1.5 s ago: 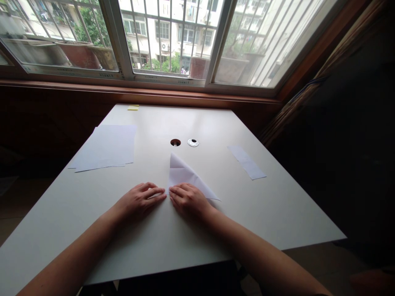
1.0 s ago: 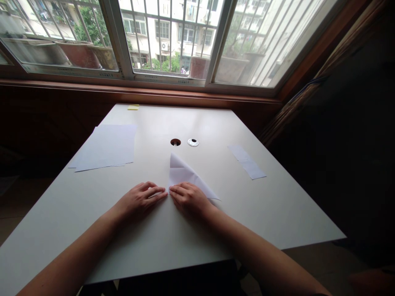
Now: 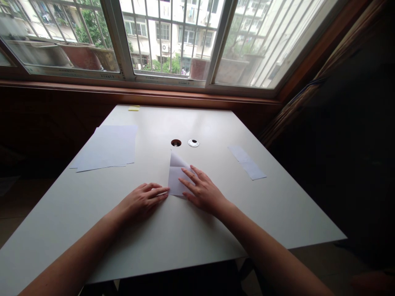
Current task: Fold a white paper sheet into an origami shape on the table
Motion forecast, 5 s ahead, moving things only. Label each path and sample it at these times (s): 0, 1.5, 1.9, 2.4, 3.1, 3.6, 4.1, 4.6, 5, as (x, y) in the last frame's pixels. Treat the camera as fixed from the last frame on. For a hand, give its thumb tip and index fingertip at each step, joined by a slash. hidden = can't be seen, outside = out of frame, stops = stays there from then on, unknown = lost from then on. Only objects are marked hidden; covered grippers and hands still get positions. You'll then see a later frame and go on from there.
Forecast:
white origami paper sheet: (181, 179) (184, 179) (185, 180) (186, 180) (189, 180) (193, 182) (194, 183) stops
left hand: (158, 201)/(171, 196) (161, 201)/(173, 196) (163, 202)/(176, 195) (170, 205)/(181, 197) (188, 200)/(192, 189) (190, 186)/(199, 173) stops

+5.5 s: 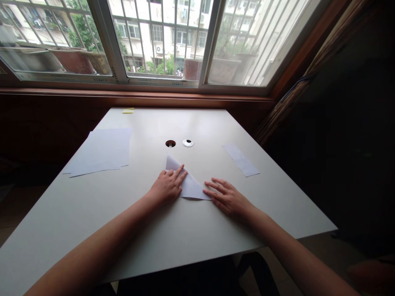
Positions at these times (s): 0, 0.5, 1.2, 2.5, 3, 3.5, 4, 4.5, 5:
left hand: (180, 186)/(187, 172) (182, 186)/(192, 178) (182, 186)/(193, 177) (182, 187)/(191, 175) (177, 178)/(184, 167) (169, 166)/(172, 156) (177, 168)/(183, 159) (184, 173)/(184, 162) (172, 160)/(171, 152)
right hand: (214, 200)/(204, 190) (225, 208)/(213, 201) (207, 196)/(198, 185) (198, 191)/(193, 176) unknown

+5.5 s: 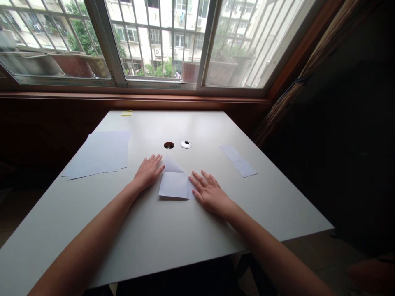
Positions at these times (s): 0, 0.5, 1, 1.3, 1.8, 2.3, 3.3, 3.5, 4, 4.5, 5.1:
white origami paper sheet: (177, 182) (171, 180) (167, 179) (168, 176) (171, 183) (169, 181) (170, 176) stops
left hand: (164, 167)/(162, 157) (162, 178)/(165, 168) (152, 174)/(155, 168) (155, 181)/(155, 168) (155, 181)/(154, 167) (155, 175)/(157, 172) (152, 168)/(152, 159) (165, 182)/(171, 171) (177, 199)/(183, 185) (174, 195)/(180, 185) (173, 196)/(178, 186)
right hand: (194, 192)/(190, 177) (176, 203)/(168, 192) (168, 204)/(163, 190) (165, 194)/(164, 183) (177, 169)/(181, 161) (177, 174)/(177, 174) (189, 163)/(189, 169) (187, 166)/(188, 168) (190, 174)/(187, 168) (187, 194)/(178, 184) (197, 181)/(190, 173)

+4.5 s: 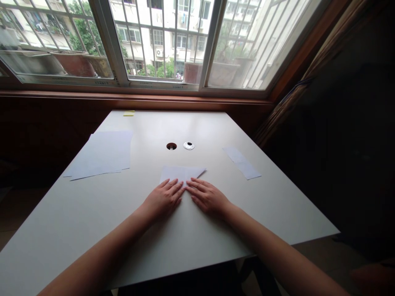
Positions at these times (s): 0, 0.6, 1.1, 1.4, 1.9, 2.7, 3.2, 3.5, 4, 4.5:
white origami paper sheet: (179, 178) (179, 179) (175, 182) (174, 183) (175, 184) (175, 182) (177, 180) (178, 180) (172, 183) (171, 179)
left hand: (181, 198)/(187, 188) (179, 199)/(184, 189) (173, 211)/(177, 197) (162, 220)/(170, 206) (145, 233)/(159, 223) (168, 215)/(179, 200) (176, 213)/(180, 192) (171, 204)/(173, 183) (159, 190)/(160, 172) (157, 188)/(157, 171)
right hand: (194, 198)/(185, 187) (204, 184)/(196, 175) (209, 179)/(202, 170) (209, 179)/(203, 170) (210, 179)/(204, 170) (197, 201)/(187, 189) (208, 181)/(201, 172) (210, 176)/(208, 162) (190, 197)/(185, 183) (185, 197)/(179, 182)

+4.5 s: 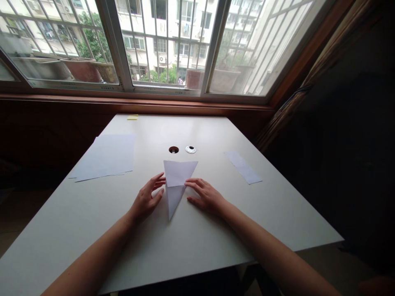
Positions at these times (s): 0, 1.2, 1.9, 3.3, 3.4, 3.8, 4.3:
white origami paper sheet: (177, 182) (177, 183) (177, 186) (180, 188) (181, 191) (184, 196) (185, 186)
left hand: (164, 190)/(164, 173) (167, 193)/(153, 169) (158, 191)/(162, 180) (167, 202)/(178, 198) (168, 205)/(179, 202) (166, 204)/(179, 199) (165, 194)/(165, 197)
right hand: (189, 199)/(184, 185) (195, 187)/(195, 174) (196, 190)/(189, 181) (196, 214)/(187, 192) (198, 209)/(187, 196) (202, 204)/(192, 200) (200, 191)/(200, 194)

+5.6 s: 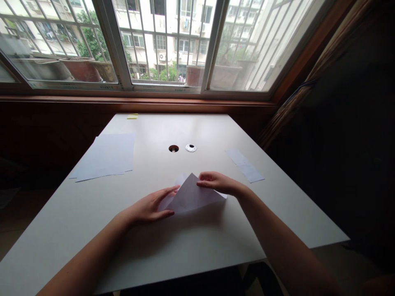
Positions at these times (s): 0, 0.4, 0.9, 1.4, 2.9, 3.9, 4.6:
white origami paper sheet: (191, 197) (192, 195) (187, 198) (189, 188) (190, 191) (189, 196) (189, 195)
left hand: (172, 213)/(180, 188) (171, 204)/(178, 203) (163, 201)/(174, 196) (168, 197)/(173, 198) (183, 194)/(188, 186) (189, 179)/(186, 169) (189, 178)/(189, 171)
right hand: (198, 184)/(202, 187) (198, 189)/(192, 192) (208, 202)/(198, 199) (205, 200)/(203, 203) (198, 187)/(198, 181) (198, 187)/(194, 182) (198, 183)/(194, 178)

